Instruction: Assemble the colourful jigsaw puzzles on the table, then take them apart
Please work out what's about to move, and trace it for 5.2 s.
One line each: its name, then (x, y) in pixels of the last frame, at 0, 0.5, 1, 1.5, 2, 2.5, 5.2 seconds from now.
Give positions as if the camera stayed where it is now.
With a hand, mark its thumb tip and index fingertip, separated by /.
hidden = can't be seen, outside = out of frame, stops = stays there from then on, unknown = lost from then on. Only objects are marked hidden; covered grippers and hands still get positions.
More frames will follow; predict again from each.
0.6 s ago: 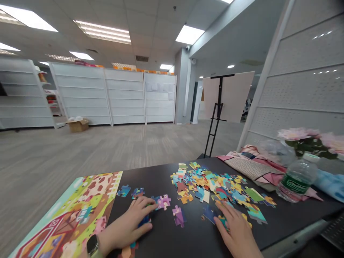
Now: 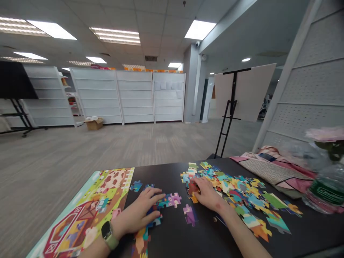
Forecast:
reddish-brown puzzle piece: (193, 188) (168, 217) (144, 224) (125, 235) (129, 224) (131, 220) (134, 225)
dark blue patterned puzzle piece: (149, 187) (149, 187) (149, 187) (149, 187) (149, 187) (149, 187) (134, 210)
left hand: (158, 215)/(167, 199) (161, 206)/(158, 201) (145, 219)/(148, 210) (126, 226)/(129, 226) (129, 214)/(135, 215) (134, 229)/(137, 220) (137, 203)/(141, 199)
right hand: (198, 194)/(190, 183) (173, 209)/(164, 196) (156, 220)/(152, 214) outside outside outside outside

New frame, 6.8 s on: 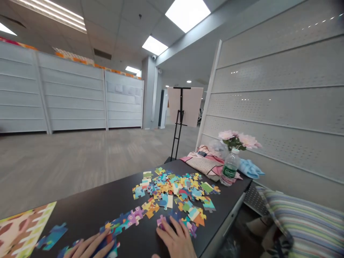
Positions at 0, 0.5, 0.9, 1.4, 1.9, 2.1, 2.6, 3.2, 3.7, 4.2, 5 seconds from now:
light blue and white puzzle piece: hidden hidden hidden (151, 212) (151, 212) (151, 212) (153, 201) outside outside outside outside
right hand: outside/(154, 228) (157, 250)/(161, 221) (169, 191)/(164, 192) (174, 191)/(171, 186) (165, 222)/(164, 204) (165, 220)/(165, 210) (158, 196)/(161, 193) (150, 242)/(143, 247) outside outside/(132, 257) (153, 257)/(138, 249)

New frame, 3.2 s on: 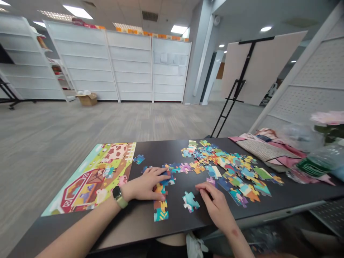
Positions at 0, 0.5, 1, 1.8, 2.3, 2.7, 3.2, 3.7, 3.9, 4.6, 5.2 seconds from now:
light blue and white puzzle piece: (190, 202) (188, 198) (187, 196) (186, 196) (186, 196) (186, 196) (186, 196) (186, 196) (186, 197) (187, 193) (181, 189)
teal and purple edge puzzle piece: (239, 197) (239, 197) (239, 197) (239, 197) (238, 202) (237, 206) (181, 216) (172, 208) (175, 208) stops
left hand: (165, 200)/(172, 178) (165, 200)/(172, 177) (166, 195)/(173, 178) (165, 192)/(172, 178) (165, 192)/(172, 177) (166, 192)/(173, 178) (166, 196)/(173, 178) (169, 205)/(173, 177) (170, 208)/(173, 179) (172, 210)/(172, 179) (173, 209)/(173, 178)
right hand: (201, 188)/(195, 189) (195, 203)/(186, 194) (200, 202)/(188, 191) (204, 198)/(192, 188) (228, 194)/(222, 190) (240, 215)/(241, 212) (194, 222)/(185, 212) (183, 212)/(172, 211) (191, 208)/(180, 193) (194, 199)/(186, 193) (188, 195)/(180, 193)

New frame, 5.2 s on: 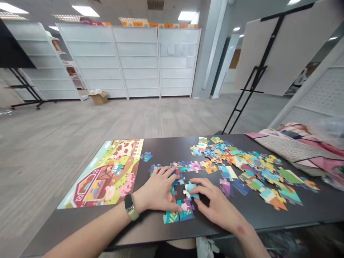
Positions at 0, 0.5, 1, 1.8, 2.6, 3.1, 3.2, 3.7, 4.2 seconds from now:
light blue and white puzzle piece: (191, 191) (197, 197) (196, 200) (196, 196) (196, 195) (196, 194) (196, 194) (198, 198) (213, 195)
left hand: (182, 214)/(181, 179) (182, 213)/(181, 178) (182, 214)/(181, 179) (183, 214)/(182, 178) (183, 214)/(181, 178) (182, 214)/(181, 178) (182, 214)/(182, 179) (178, 211)/(182, 179) (174, 203)/(179, 179)
right hand: (199, 199)/(190, 196) (206, 205)/(197, 203) (207, 211)/(199, 212) (206, 204)/(197, 193) (206, 203)/(197, 193) (206, 202)/(197, 192) (206, 202)/(197, 192) (209, 198)/(202, 196) (253, 196)/(244, 192)

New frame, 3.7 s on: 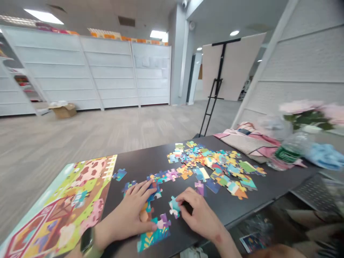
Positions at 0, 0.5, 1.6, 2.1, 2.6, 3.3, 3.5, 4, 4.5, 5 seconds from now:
light blue and white puzzle piece: (175, 207) (188, 200) stops
blue leaf-patterned puzzle piece: hidden hidden hidden hidden hidden hidden (192, 167) (192, 166) (182, 176) (128, 245)
left hand: (154, 228)/(158, 190) (151, 220)/(156, 190) (150, 232)/(156, 192) (146, 217)/(151, 200) (147, 212)/(149, 203) (145, 210)/(150, 202) (146, 212)/(150, 201) (136, 232)/(150, 187) (142, 230)/(152, 184) (135, 177)/(142, 176)
right hand: (184, 205)/(177, 204) (220, 192)/(213, 190) (204, 196)/(197, 188) (206, 193)/(199, 187) (203, 193)/(199, 189) (190, 165)/(186, 161) (190, 168)/(188, 167) (187, 169)/(187, 163) (183, 181)/(180, 172) (139, 257)/(122, 244)

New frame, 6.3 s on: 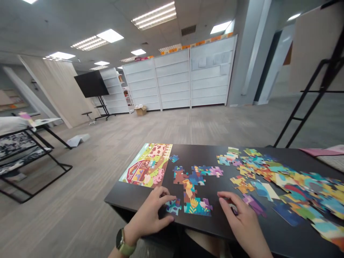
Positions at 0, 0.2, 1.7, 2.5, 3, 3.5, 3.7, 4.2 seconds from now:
reddish-brown puzzle piece: (179, 177) (179, 177) (185, 179) hidden hidden hidden hidden (188, 179)
teal and purple edge puzzle piece: (204, 207) (204, 207) (212, 207) hidden hidden hidden hidden hidden
blue leaf-patterned puzzle piece: (174, 206) (174, 207) (187, 205) stops
joined section of colourful jigsaw: (193, 178) (193, 178) (199, 179) (206, 182) stops
left hand: (172, 220)/(178, 200) (175, 215)/(181, 202) (185, 179)/(192, 173) (212, 190)/(216, 177) (210, 186)/(217, 178) (211, 187)/(217, 178) (210, 184)/(217, 176) (192, 168)/(197, 168)
right hand: (222, 199)/(219, 196) (222, 199)/(219, 196) (211, 214)/(205, 206) (211, 218)/(207, 209) (209, 218)/(207, 208) (213, 216)/(211, 208) (213, 216)/(210, 207) (244, 161)/(238, 159)

